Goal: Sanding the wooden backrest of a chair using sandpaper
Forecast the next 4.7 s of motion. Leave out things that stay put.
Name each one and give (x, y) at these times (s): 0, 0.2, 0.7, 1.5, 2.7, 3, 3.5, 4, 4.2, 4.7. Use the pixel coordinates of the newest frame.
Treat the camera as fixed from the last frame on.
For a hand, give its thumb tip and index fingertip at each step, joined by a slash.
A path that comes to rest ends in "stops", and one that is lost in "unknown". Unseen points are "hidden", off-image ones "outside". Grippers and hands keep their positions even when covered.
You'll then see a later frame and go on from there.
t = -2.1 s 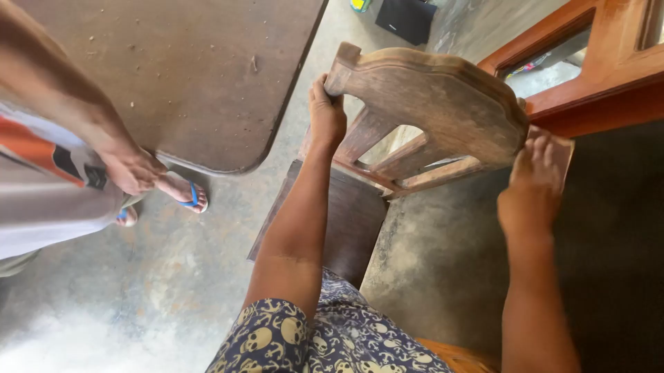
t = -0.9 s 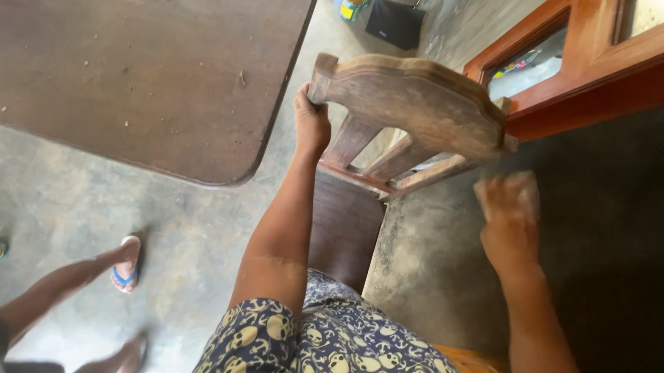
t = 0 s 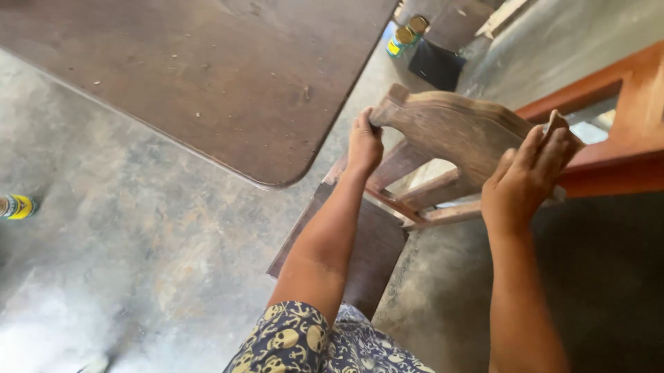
reddish-brown sandpaper piece: (557, 140) (544, 116) (456, 223) (415, 71) (370, 170) (368, 168) (464, 153) (440, 165) (468, 191) (520, 199)
left hand: (379, 130)/(371, 108) (383, 132)/(376, 109) (448, 256)/(473, 205) (411, 83)/(425, 67) (347, 152)/(362, 127) (318, 142)/(358, 119) (464, 163)/(471, 125) (413, 165)/(408, 150) (438, 185)/(441, 172) (536, 195)/(483, 164)
right hand: (509, 151)/(536, 126) (511, 135)/(539, 106) (456, 238)/(457, 223) (547, 148)/(544, 157) (525, 142)/(525, 155) (514, 145)/(496, 158) (503, 160)/(476, 188) (529, 176)/(530, 147) (490, 243)/(509, 217) (527, 209)/(523, 213)

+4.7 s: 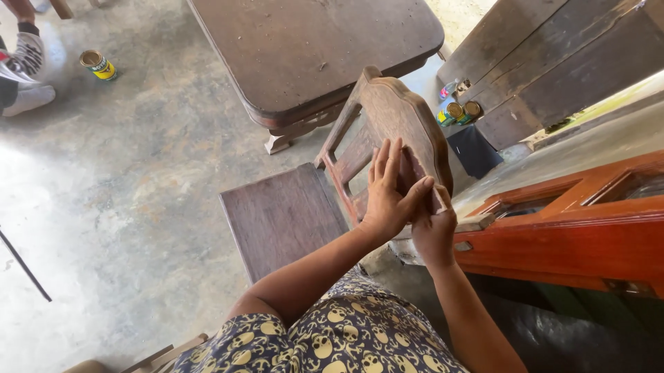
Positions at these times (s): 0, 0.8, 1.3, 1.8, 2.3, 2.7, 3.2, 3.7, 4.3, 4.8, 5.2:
reddish-brown sandpaper piece: (417, 180) (407, 179) (402, 116) (422, 119) (400, 105) (400, 97) (372, 80) (372, 162) (364, 118) (385, 84) (397, 95)
left hand: (432, 185)/(399, 140) (402, 166)/(389, 152) (409, 121)/(418, 117) (433, 127)/(437, 130) (417, 121)/(416, 88) (415, 101)/(414, 80) (376, 80)/(374, 52) (375, 135)/(392, 158) (375, 134)/(367, 89) (416, 93)/(399, 67) (437, 100)/(429, 67)
right hand: (418, 188)/(415, 193) (398, 194)/(407, 185) (449, 161)/(435, 193) (441, 167)/(421, 189) (451, 180)/(434, 209) (456, 190)/(436, 214) (453, 183)/(448, 214) (380, 145)/(403, 109) (412, 167)/(428, 147) (469, 183)/(453, 181) (474, 182)/(459, 187)

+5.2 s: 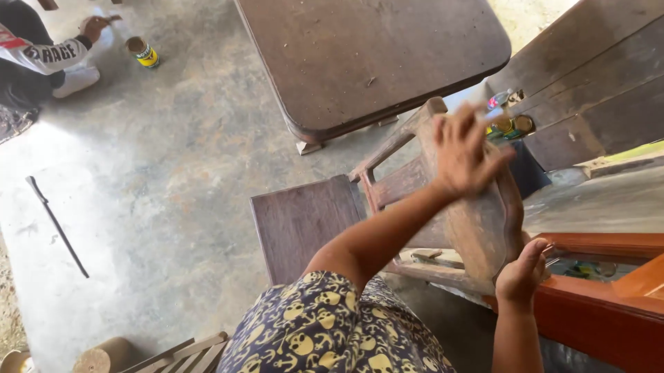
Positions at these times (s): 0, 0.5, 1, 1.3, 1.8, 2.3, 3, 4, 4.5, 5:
reddish-brown sandpaper piece: (463, 140) (448, 91) (472, 133) (456, 114) (492, 154) (483, 144) (493, 221) (475, 162) (431, 87) (415, 100)
left hand: (513, 153)/(506, 113) (467, 97)/(466, 92) (504, 137)/(496, 139) (488, 113)/(467, 124) (524, 161)/(495, 164) (513, 154)/(477, 166) (518, 244)/(493, 236) (498, 177)/(510, 140) (433, 85)/(436, 65) (413, 87)/(404, 73)
right hand: (542, 244)/(516, 237) (504, 233)/(491, 225) (501, 228)/(475, 228) (505, 223)/(474, 225) (455, 244)/(475, 249) (464, 257)/(476, 253) (457, 252)/(470, 251) (501, 222)/(486, 244) (506, 226)/(504, 233) (489, 216)/(493, 220)

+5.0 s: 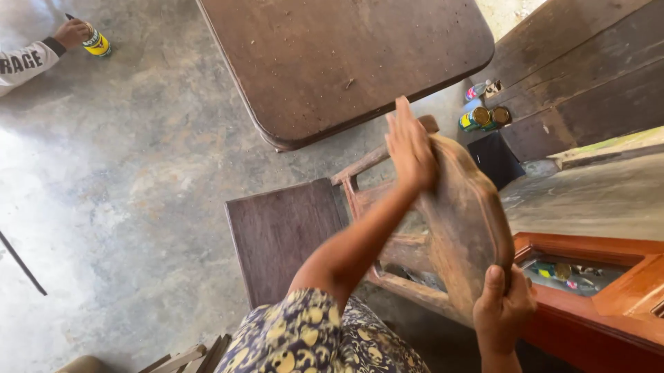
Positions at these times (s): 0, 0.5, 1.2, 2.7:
reddish-brown sandpaper piece: (415, 135) (468, 173) (439, 158) (472, 177)
left hand: (414, 124)/(402, 101) (477, 173)/(480, 132) (446, 151)/(442, 122) (500, 187)/(511, 178)
right hand: (493, 270)/(495, 270) (491, 260)/(489, 260) (498, 260)/(481, 269) (545, 294)/(489, 244)

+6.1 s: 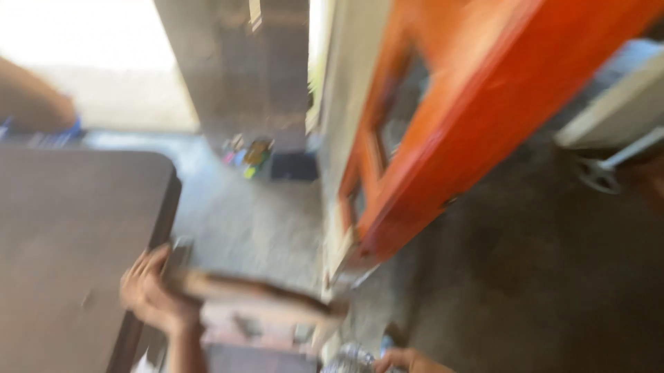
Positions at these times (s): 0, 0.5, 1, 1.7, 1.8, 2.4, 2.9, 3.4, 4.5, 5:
reddish-brown sandpaper piece: (159, 271) (174, 279) (212, 277) (243, 274) (215, 269) (295, 292) (290, 290) (253, 299) (313, 306) (238, 273)
left hand: (163, 263)/(171, 249) (199, 276)/(201, 253) (227, 265)/(207, 247) (249, 271)/(221, 262) (228, 262)/(204, 256) (292, 285)/(258, 275) (267, 289)/(239, 273) (266, 299)/(238, 293) (317, 296)/(281, 289) (246, 275)/(220, 260)
right hand: outside (364, 275)/(355, 273) (320, 280)/(305, 265) (303, 295)/(284, 283) (303, 303)/(282, 287) (299, 301)/(270, 296) (311, 281)/(293, 282) (301, 309)/(281, 298) (305, 294)/(281, 288) (309, 292)/(282, 284)

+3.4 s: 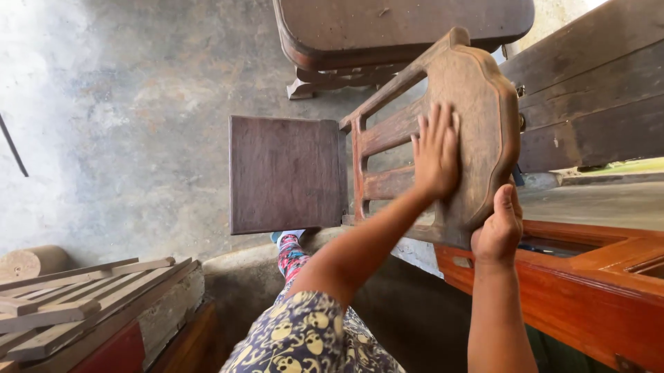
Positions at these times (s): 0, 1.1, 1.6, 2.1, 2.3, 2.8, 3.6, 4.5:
reddish-brown sandpaper piece: (446, 130) (478, 194) (484, 106) (438, 50) (486, 103) (436, 19) (430, 34) (456, 94)
left hand: (452, 143)/(447, 112) (490, 195)/(493, 156) (491, 115)/(493, 82) (450, 49)/(445, 36) (485, 103)/(488, 64) (435, 19)/(441, 5) (425, 31)/(426, 20) (466, 87)/(474, 74)
right hand: (500, 185)/(493, 160) (516, 185)/(495, 156) (523, 189)/(494, 156) (497, 173)/(489, 148) (479, 175)/(481, 162) (485, 164)/(486, 150) (477, 167)/(476, 154) (496, 164)/(485, 149)

